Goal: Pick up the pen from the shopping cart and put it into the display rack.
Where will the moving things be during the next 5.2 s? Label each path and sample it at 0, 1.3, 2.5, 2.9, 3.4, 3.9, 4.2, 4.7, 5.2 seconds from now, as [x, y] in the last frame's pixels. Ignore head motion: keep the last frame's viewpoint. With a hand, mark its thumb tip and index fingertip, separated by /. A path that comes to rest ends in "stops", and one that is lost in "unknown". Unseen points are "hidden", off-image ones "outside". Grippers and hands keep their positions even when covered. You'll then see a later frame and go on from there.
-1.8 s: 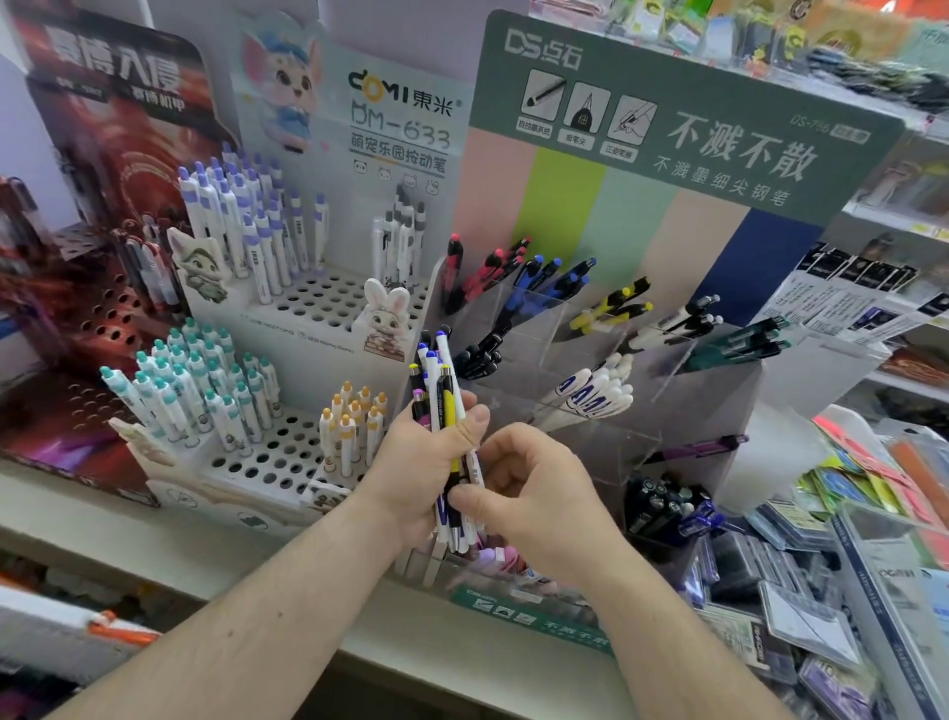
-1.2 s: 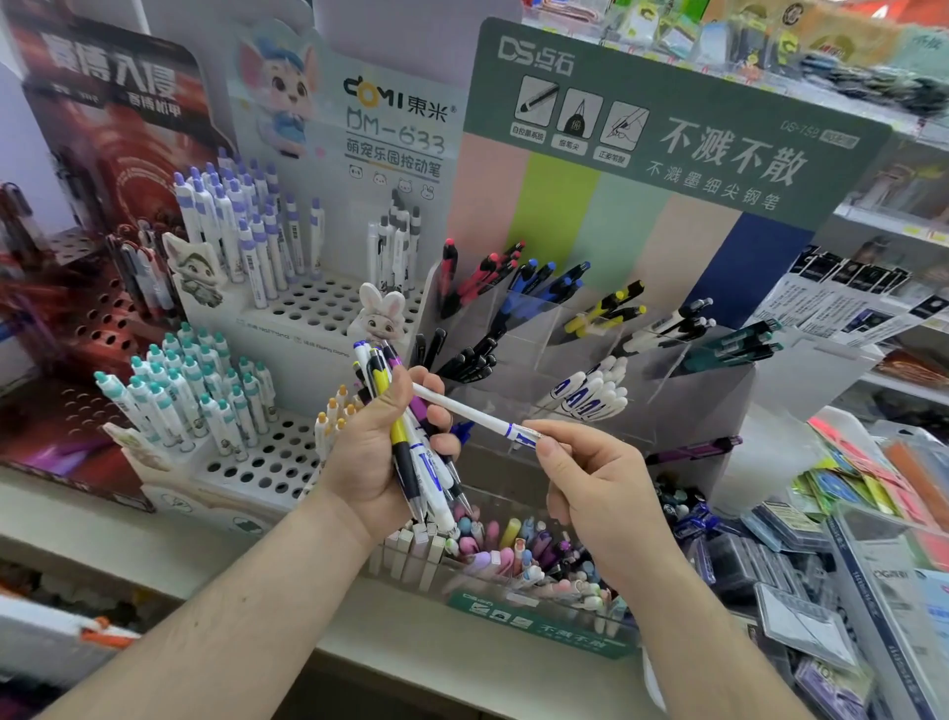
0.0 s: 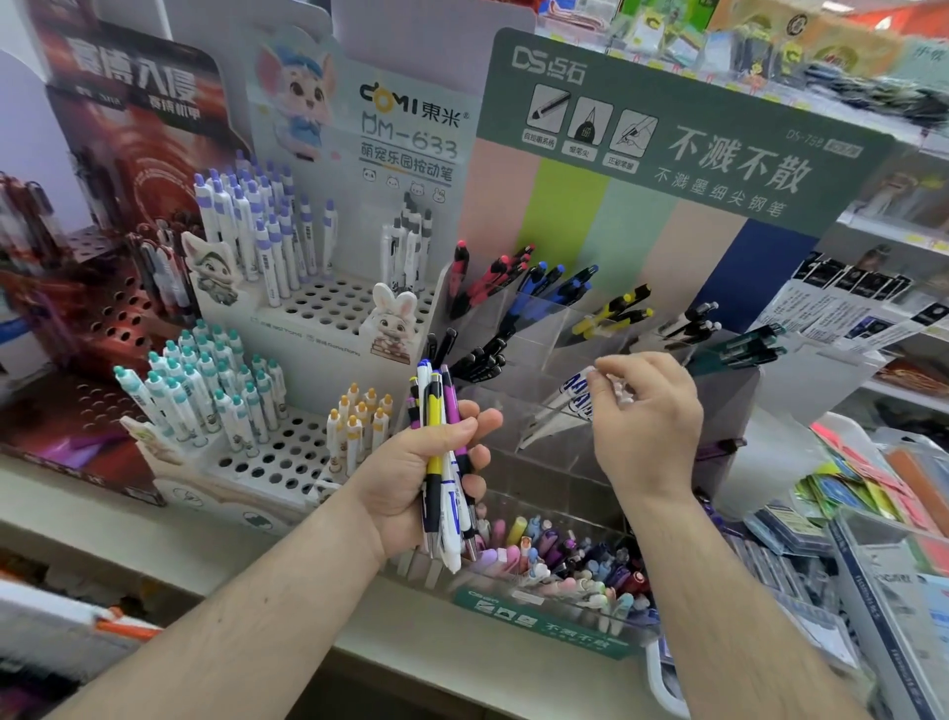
bunch of white, yellow and purple pens: [442, 460] [458, 476] [614, 479] [620, 483] [606, 460] [580, 434] [571, 429] [562, 445] [536, 446]
purple and black pen: [455, 428] [587, 418] [717, 440] [689, 451] [730, 449] [730, 449] hidden hidden hidden
white pen with blue markings: hidden hidden hidden hidden [633, 464] [623, 453] [637, 429] [687, 358] [588, 392]
left hand: [481, 431]/[484, 413] [505, 459]/[505, 442] [646, 440]/[647, 433] [655, 445]/[659, 441] [644, 414]/[640, 420] [609, 374]/[615, 400] [572, 355]/[587, 382] [577, 375]/[584, 406] [561, 389]/[556, 408]
right hand: [596, 370]/[597, 362] [645, 381]/[618, 390] [759, 427]/[759, 406] [723, 433]/[719, 413] [643, 501]/[665, 489] [631, 506]/[643, 498] [679, 459]/[672, 446] [746, 341]/[780, 338] [614, 352]/[605, 347]

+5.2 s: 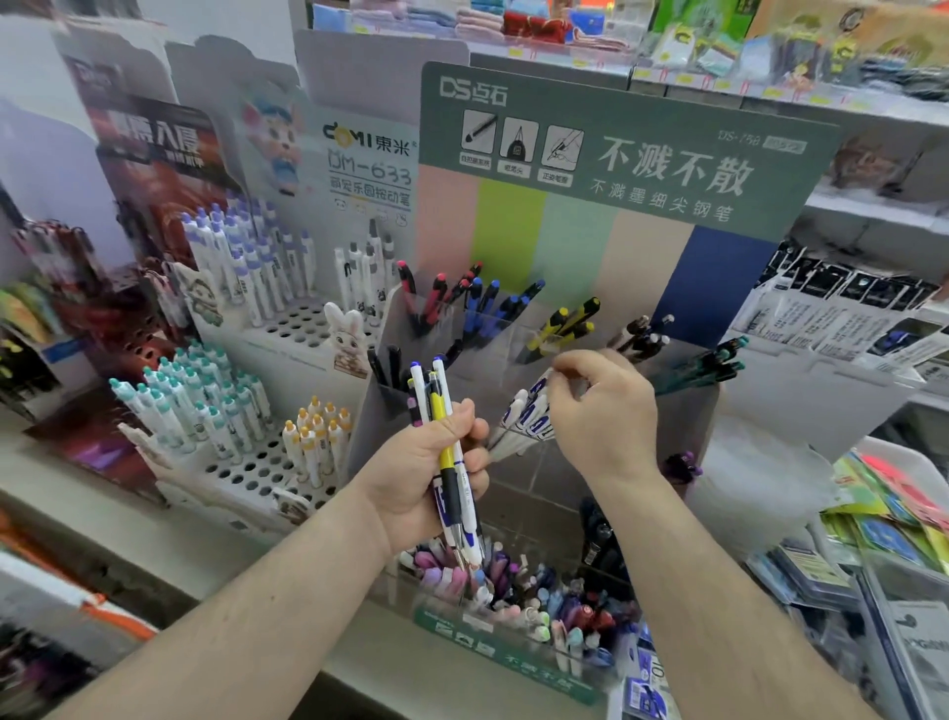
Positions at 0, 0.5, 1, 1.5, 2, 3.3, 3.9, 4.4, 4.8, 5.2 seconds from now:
bunch of white, yellow and purple pens: [448, 460] [455, 449] [443, 436] [423, 438] [439, 457] [461, 471] [433, 463] [451, 449] [438, 442] [440, 441]
white pen with blue markings: [457, 453] [467, 446] [468, 423] [520, 399] [583, 362] hidden hidden hidden hidden hidden
yellow and black pen: hidden hidden hidden hidden hidden [483, 445] [537, 404] [592, 313] [554, 303] [541, 328]
white pen with blue markings: hidden hidden hidden hidden hidden hidden [434, 474] [452, 464] [441, 457] [444, 456]
left hand: [478, 403]/[471, 423] [487, 400]/[479, 413] [475, 387]/[476, 398] [460, 405]/[462, 387] [486, 432]/[480, 398] [521, 474]/[526, 434] [483, 395]/[496, 427] [449, 358]/[483, 384] stops
right hand: [557, 368]/[549, 362] [528, 408]/[520, 421] [505, 463]/[500, 488] [582, 412]/[581, 391] [644, 354]/[646, 319] [458, 422]/[482, 392] [582, 376]/[608, 377] [656, 295]/[692, 292] [576, 272]/[588, 260] [556, 296]/[559, 291]

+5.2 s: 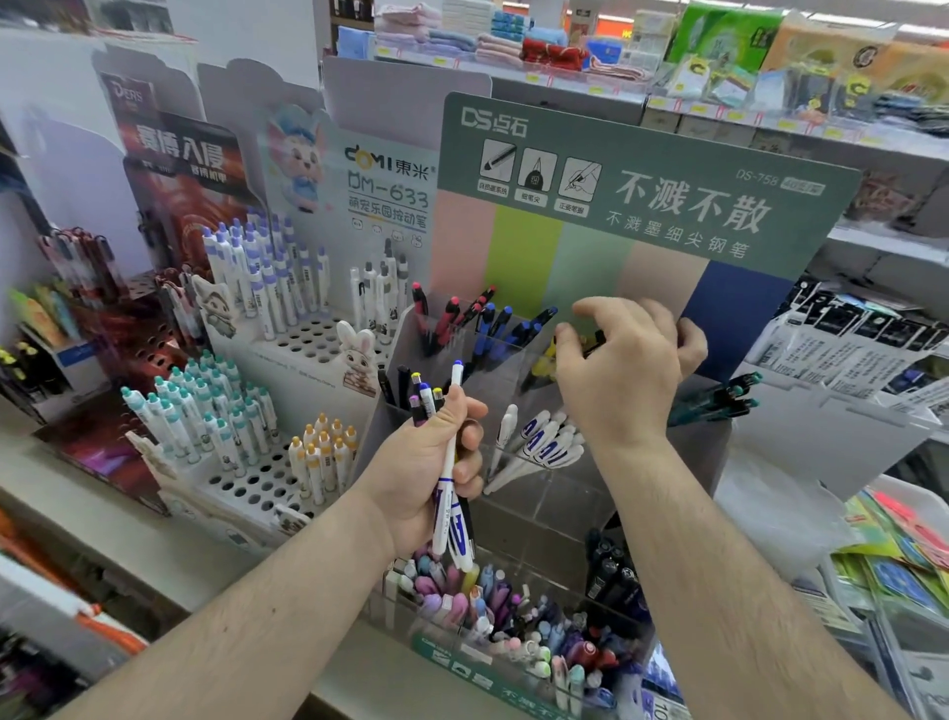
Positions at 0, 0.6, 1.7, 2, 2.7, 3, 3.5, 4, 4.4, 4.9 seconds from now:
bunch of white, yellow and purple pens: [446, 468] [440, 458] [435, 479] [432, 490] [426, 460] [407, 454] [413, 437] [423, 456] [423, 460] [462, 479]
yellow and black pen: [552, 356] [571, 359] hidden hidden hidden hidden hidden hidden hidden hidden
white pen with blue markings: [448, 460] [470, 441] [577, 388] [534, 446] hidden hidden hidden hidden hidden hidden
white pen with blue markings: [449, 482] [450, 473] [436, 497] [433, 507] [446, 486] [470, 467] [521, 445] [588, 391] [528, 450] hidden
purple and black pen: hidden hidden hidden hidden hidden hidden [408, 429] [416, 436] [419, 442] [455, 479]
left hand: [461, 389]/[485, 414] [470, 387]/[489, 395] [484, 429]/[483, 440] [487, 438]/[483, 453] [459, 384]/[438, 430] [435, 368]/[420, 421] [465, 400]/[454, 427] [466, 409]/[469, 416] [469, 427]/[459, 437] [492, 423]/[507, 442]
right hand: [567, 325]/[571, 319] [481, 494]/[484, 505] [617, 371]/[618, 355] [556, 386]/[546, 385] [432, 548]/[467, 534] [493, 509]/[499, 511] [557, 442]/[560, 427] [621, 376]/[633, 372] [545, 397]/[541, 402] [499, 422]/[500, 440]

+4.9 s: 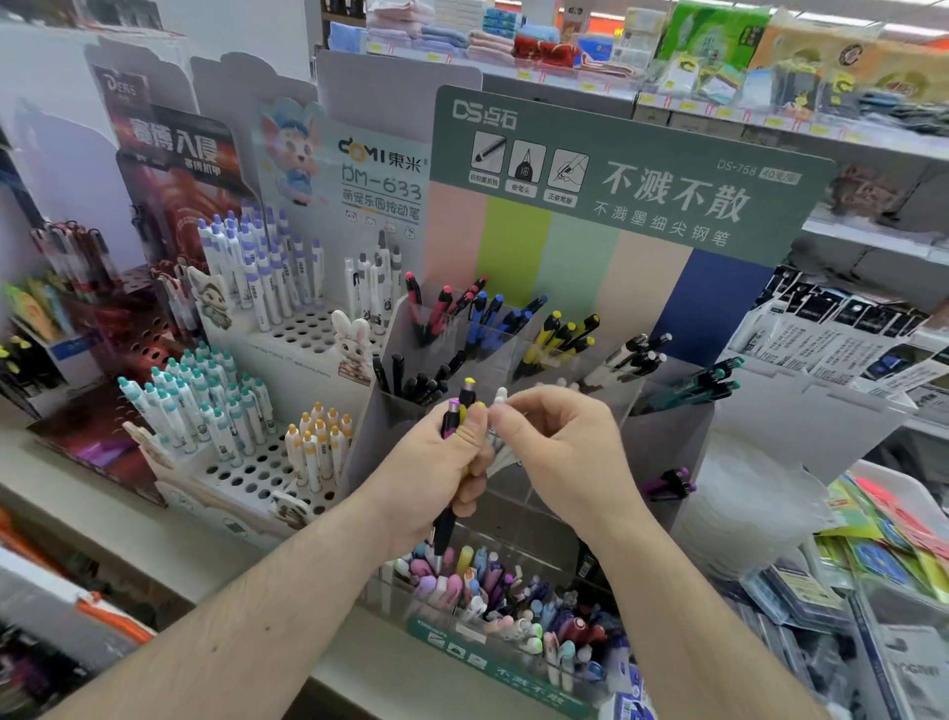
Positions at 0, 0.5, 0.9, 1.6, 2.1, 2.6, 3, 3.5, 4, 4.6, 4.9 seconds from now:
bunch of white, yellow and purple pens: [455, 460] [469, 494] [428, 467] [445, 451] [447, 446] [452, 448] [460, 452] [459, 454] [463, 454] [463, 460] [463, 463]
yellow and black pen: [460, 453] [485, 487] [546, 417] [565, 346] [594, 315] [570, 330] [587, 317] [608, 309] [579, 331] [580, 328] [567, 343]
yellow and black pen: hidden hidden [442, 445] [445, 434] [456, 426] [461, 422] [469, 423] [467, 425] [473, 425] [475, 434] [475, 436]
purple and black pen: [448, 460] [466, 486] [421, 481] [441, 477] [438, 465] [444, 467] [452, 473] [450, 474] [453, 474] [452, 480] [450, 482]
left hand: [483, 405]/[498, 426] [528, 450]/[532, 486] [475, 439]/[491, 441] [468, 383]/[490, 373] [459, 382]/[490, 381] [472, 384]/[496, 371] [482, 394]/[507, 376] [481, 398]/[506, 382] [487, 400]/[512, 385] [489, 406]/[515, 393] [487, 405]/[516, 393]
right hand: [490, 405]/[491, 422] [494, 433]/[501, 450] [608, 389]/[597, 385] [636, 353]/[644, 340] [640, 293]/[649, 267] [604, 302]/[595, 294] [630, 286]/[631, 261] [661, 271]/[654, 252] [599, 311]/[595, 283] [610, 300]/[598, 281] [597, 309]/[587, 303]

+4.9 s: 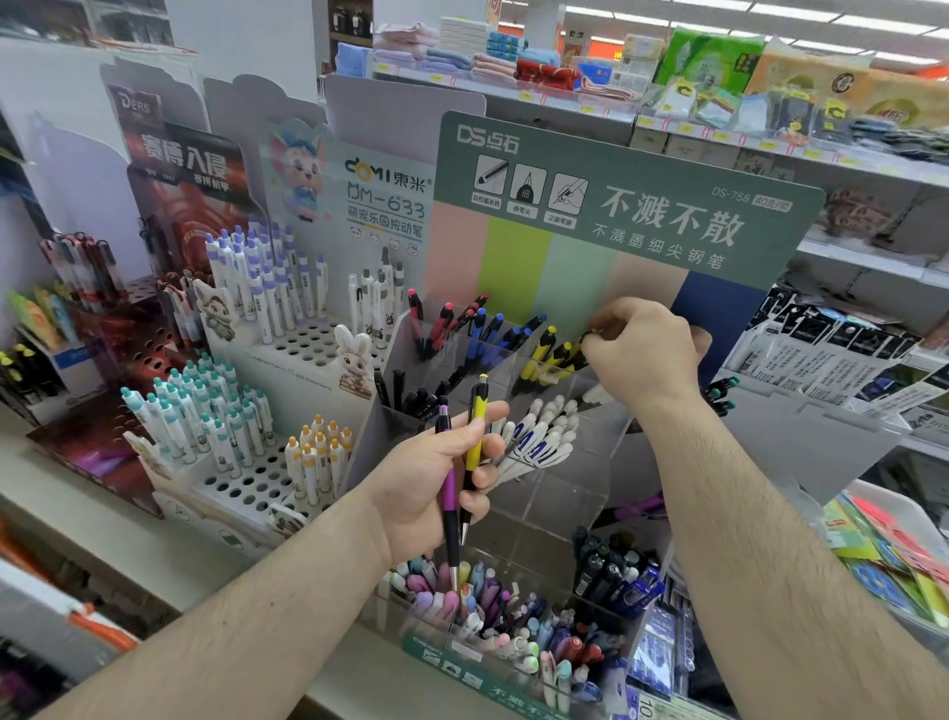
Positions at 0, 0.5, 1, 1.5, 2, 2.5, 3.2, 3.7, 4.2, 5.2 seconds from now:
yellow and black pen: [474, 451] [504, 460] [562, 412] [640, 350] [662, 359] [602, 337] [562, 362] stops
purple and black pen: [449, 497] [464, 504] [459, 481] [495, 286] [597, 315] [588, 284] [590, 285] [567, 398] [551, 404] [669, 482]
left hand: [487, 421]/[516, 409] [515, 459]/[541, 452] [501, 397]/[531, 410] [550, 294]/[553, 291] [600, 336]/[608, 327] [579, 307]/[562, 311] [588, 316]/[587, 317] [574, 408]/[586, 395] [502, 394]/[533, 385] [557, 449]/[592, 444]
right hand: [596, 327]/[586, 321] [508, 396]/[519, 382] [607, 393]/[618, 388] [701, 354]/[721, 346] [714, 336]/[738, 318] [634, 305]/[641, 283] [597, 328]/[592, 342] [565, 361]/[567, 371] [605, 401]/[594, 397] [721, 452]/[722, 440]

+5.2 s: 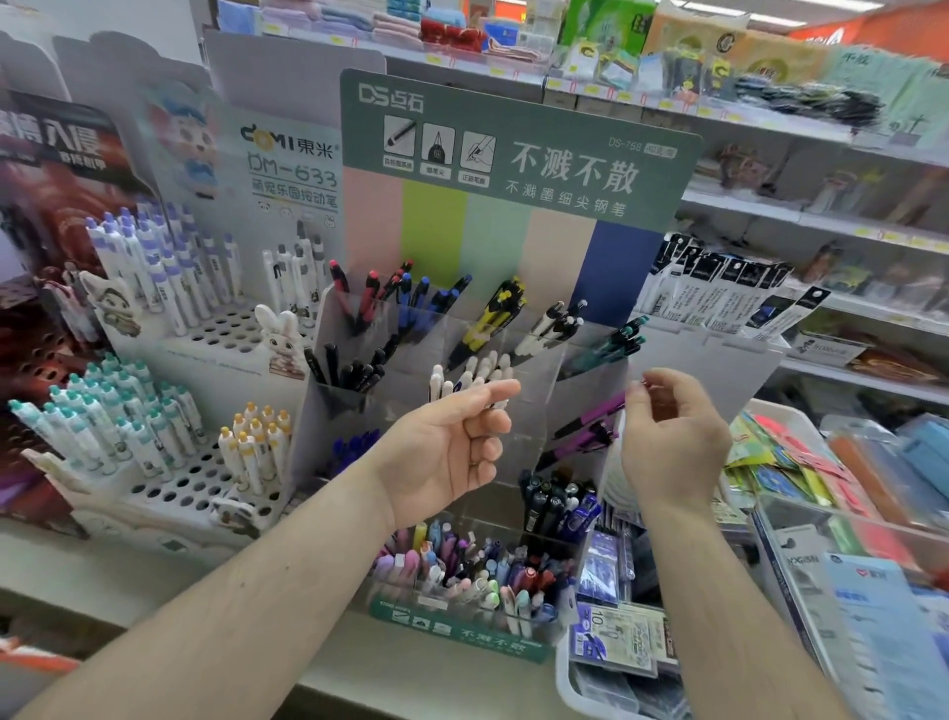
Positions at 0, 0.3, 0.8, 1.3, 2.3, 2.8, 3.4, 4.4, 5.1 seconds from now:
purple and black pen: [596, 414] [573, 435] [577, 431] hidden hidden hidden hidden hidden hidden
lime green pen in clear sleeve: hidden hidden hidden hidden hidden outside outside outside [18, 624]
left hand: [493, 398]/[526, 390] [483, 417]/[517, 410] [429, 443]/[468, 449] [32, 595]/[75, 607] outside outside outside outside outside
right hand: [639, 382]/[639, 372] [596, 411]/[592, 404] [443, 404]/[433, 404] [45, 583]/[34, 585] outside outside outside outside outside

